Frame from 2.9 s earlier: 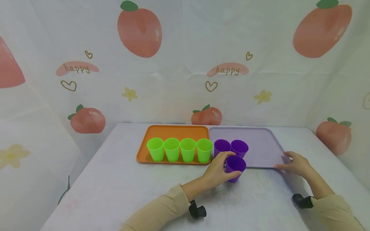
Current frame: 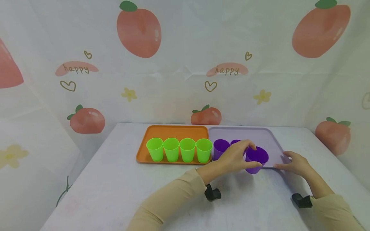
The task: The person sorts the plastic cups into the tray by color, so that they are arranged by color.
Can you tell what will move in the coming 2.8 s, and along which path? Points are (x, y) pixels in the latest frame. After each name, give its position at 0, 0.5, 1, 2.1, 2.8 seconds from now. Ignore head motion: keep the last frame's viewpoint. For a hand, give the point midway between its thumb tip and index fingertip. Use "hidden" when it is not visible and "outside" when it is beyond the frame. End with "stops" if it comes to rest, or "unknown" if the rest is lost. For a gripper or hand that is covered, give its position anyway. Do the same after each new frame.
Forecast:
left hand: (258, 159) (260, 155) (260, 151) (257, 150) unknown

